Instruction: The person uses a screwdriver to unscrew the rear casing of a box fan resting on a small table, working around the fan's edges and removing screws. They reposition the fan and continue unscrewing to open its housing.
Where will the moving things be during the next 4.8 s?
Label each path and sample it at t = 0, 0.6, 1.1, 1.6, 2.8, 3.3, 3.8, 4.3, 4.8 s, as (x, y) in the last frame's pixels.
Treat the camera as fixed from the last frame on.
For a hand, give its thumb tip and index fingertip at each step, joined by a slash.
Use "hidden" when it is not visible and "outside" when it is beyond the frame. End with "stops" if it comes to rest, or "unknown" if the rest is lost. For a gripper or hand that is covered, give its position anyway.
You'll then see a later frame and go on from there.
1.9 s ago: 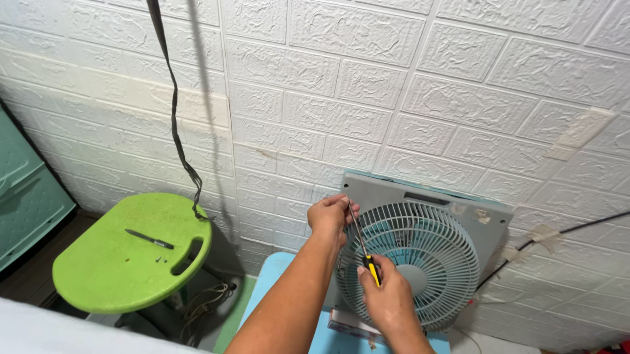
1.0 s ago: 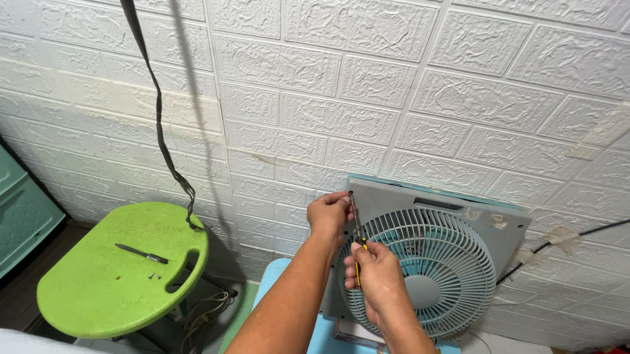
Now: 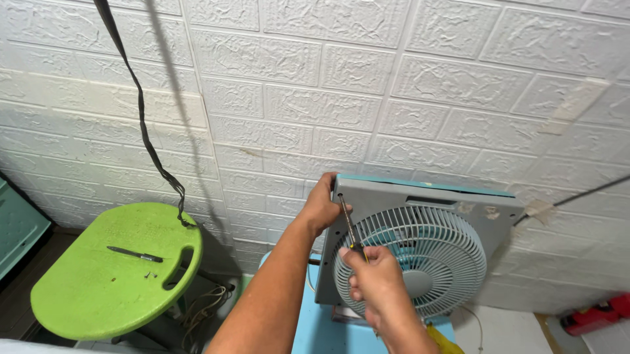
grey and blue box fan: (415, 254) (415, 265) (418, 272) (420, 277) stops
yellow and black screwdriver: (354, 241) (352, 267) (333, 291) (319, 301) (315, 323) (308, 329) (309, 322) (313, 316) (312, 314)
left hand: (351, 208)/(341, 176) (350, 219)/(341, 181) (371, 208)/(374, 198) (362, 215)/(380, 206) (382, 210)/(381, 198) (381, 216)/(384, 209) (381, 217)/(387, 208) (384, 240)/(383, 207) (389, 221)/(386, 206)
right hand: (345, 250)/(358, 253) (355, 267)/(345, 276) (328, 282)/(320, 291) (318, 285)/(308, 296) (315, 296)/(305, 308) (310, 305)/(298, 316) (308, 301)/(298, 319) (310, 300)/(300, 312) (310, 298)/(300, 310)

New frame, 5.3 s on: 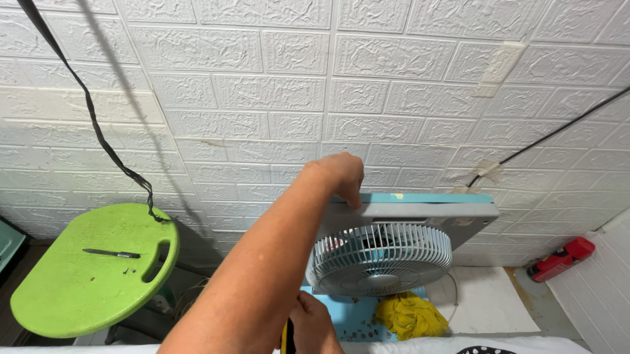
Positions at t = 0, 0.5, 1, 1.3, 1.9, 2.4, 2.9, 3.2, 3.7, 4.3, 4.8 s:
grey and blue box fan: (389, 249) (386, 251) (385, 248) (386, 246) (385, 247) (384, 243) (383, 238) (377, 229) (371, 221) (377, 216) (377, 216)
yellow and black screwdriver: (286, 336) (287, 321) (287, 305) (289, 302) (301, 291) (302, 289) (315, 286) (327, 275) (339, 256) (325, 253) (323, 278)
small metal screw: hidden hidden hidden hidden hidden hidden (309, 210) (323, 199) (338, 181) (312, 185) hidden
left hand: (352, 210)/(353, 197) (357, 213)/(360, 197) (343, 229)/(346, 197) (347, 228)/(348, 194) (318, 191)/(316, 188) (316, 178)/(317, 187) (310, 170)/(316, 179) (297, 155)/(301, 168) (302, 152)/(287, 155) (308, 177)/(309, 175) (141, 274)/(139, 269)
right hand: (288, 296)/(276, 300) (283, 299)/(277, 302) (281, 294)/(276, 309) (284, 292)/(278, 305) (295, 293)/(288, 305) (297, 294)/(291, 307) (307, 296)/(304, 305) (321, 285)/(313, 291) (335, 261)/(326, 268) (320, 260)/(321, 271) (321, 290)/(321, 296)

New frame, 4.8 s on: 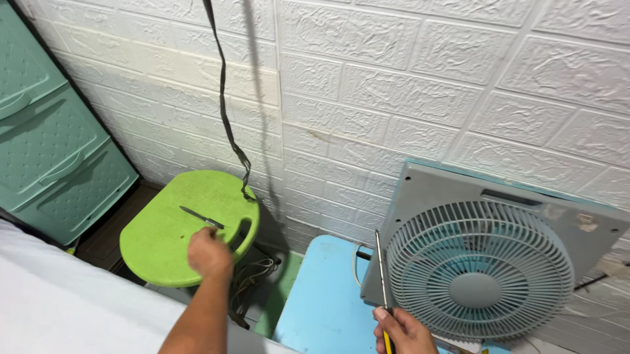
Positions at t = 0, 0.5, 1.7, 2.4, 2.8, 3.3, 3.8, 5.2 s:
grey and blue box fan: (484, 261) (484, 261) (477, 278) (481, 287) stops
yellow and black screwdriver: (384, 300) (482, 263) (482, 214) (524, 248) (526, 249) (540, 247) (492, 255) (454, 200)
left hand: (215, 236)/(214, 230) (203, 238)/(193, 225) (428, 222)/(437, 199) (431, 236)/(440, 213) (433, 241)/(442, 218) (434, 241)/(443, 218) (436, 240)/(449, 220) (435, 241)/(451, 221)
right hand: (379, 312)/(377, 318) (463, 269)/(468, 273) (480, 233)/(489, 217) (546, 257)/(547, 253) (543, 259)/(543, 256) (541, 253)/(549, 253) (515, 286)/(520, 287) (459, 217)/(464, 211)

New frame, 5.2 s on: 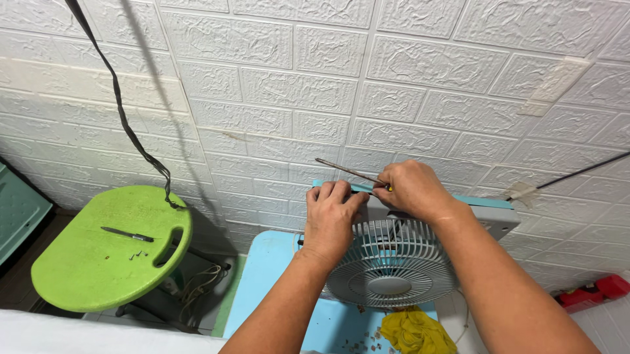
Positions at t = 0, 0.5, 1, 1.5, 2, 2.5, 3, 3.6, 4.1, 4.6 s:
grey and blue box fan: (396, 250) (396, 250) (397, 250) (396, 248) (395, 248) (395, 249) (395, 245) (389, 227) stops
yellow and black screwdriver: (370, 179) (361, 178) (366, 175) (366, 178) (357, 174) (377, 178) (376, 179) (368, 159) (378, 159) (347, 221)
left hand: (357, 217)/(366, 197) (356, 219)/(359, 196) (355, 215)/(366, 195) (352, 211)/(366, 192) (352, 216)/(362, 191) (352, 217)/(347, 176) (351, 211)/(339, 173) (338, 180)/(329, 158) (340, 179)/(323, 161) (288, 206)/(277, 190)
right hand: (376, 193)/(380, 187) (374, 198)/(373, 187) (378, 196)/(371, 185) (379, 194)/(373, 186) (377, 197)/(371, 184) (374, 212)/(372, 186) (372, 205)/(372, 181) (370, 176)/(371, 164) (372, 175)/(377, 161) (346, 233)/(348, 216)

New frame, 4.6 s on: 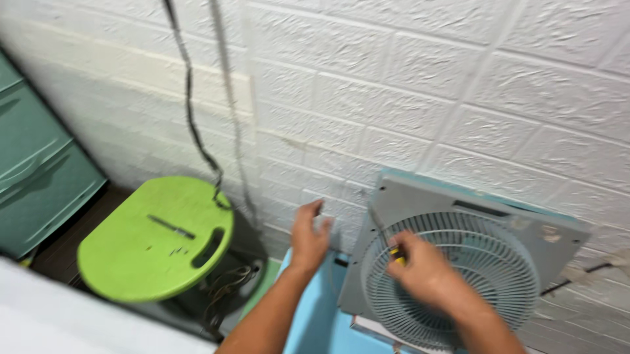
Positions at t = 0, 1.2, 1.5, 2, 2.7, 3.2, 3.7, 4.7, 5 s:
yellow and black screwdriver: (392, 248) (306, 310) (355, 288) (410, 294) (409, 279) (411, 281) (409, 277) (383, 249) (382, 242)
small metal screw: hidden hidden hidden (362, 181) (374, 209) (374, 211) (374, 213) (375, 188) hidden
left hand: (328, 219)/(319, 200) (194, 238)/(193, 238) (332, 210)/(329, 205) (365, 190)/(360, 178) (367, 207)/(374, 207) (368, 208)/(375, 211) (373, 205)/(378, 213) (371, 188)/(378, 193) (367, 188)/(370, 194)
right hand: (389, 261)/(393, 242) (304, 327)/(304, 311) (354, 304)/(355, 282) (409, 305)/(406, 283) (410, 300)/(413, 273) (411, 302)/(414, 273) (411, 297)/(413, 272) (383, 246)/(381, 241) (384, 235)/(377, 233)

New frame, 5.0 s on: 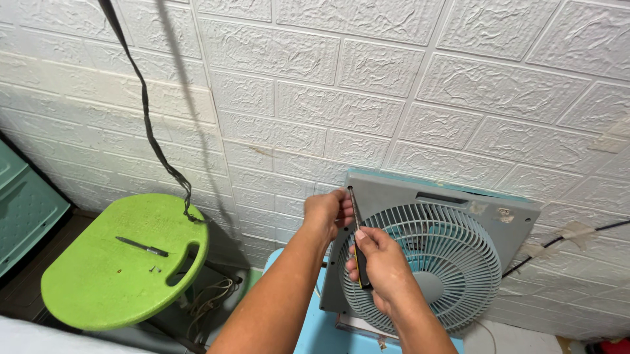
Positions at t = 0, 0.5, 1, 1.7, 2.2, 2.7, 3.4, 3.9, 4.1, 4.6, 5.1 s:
grey and blue box fan: (428, 260) (427, 259) (427, 278) (427, 290) stops
yellow and black screwdriver: (359, 240) (358, 236) (361, 262) (373, 286) (374, 285) (371, 284) (372, 285) (381, 281) (378, 280) (380, 283) (371, 285)
left hand: (342, 189)/(345, 195) (359, 208)/(346, 172) (363, 223)/(347, 184) (371, 234)/(350, 195) (369, 234)/(350, 196) (369, 235)/(350, 197) (370, 235)/(351, 198) (368, 236)/(349, 201) stops
right hand: (360, 232)/(354, 232) (349, 237)/(358, 234) (359, 270)/(362, 262) (377, 281)/(373, 287) (375, 285)/(372, 299) (366, 293)/(365, 291) (380, 289)/(374, 286) (384, 274)/(382, 285) (373, 288)/(386, 281) (389, 281)/(384, 290) (378, 281)/(365, 295)

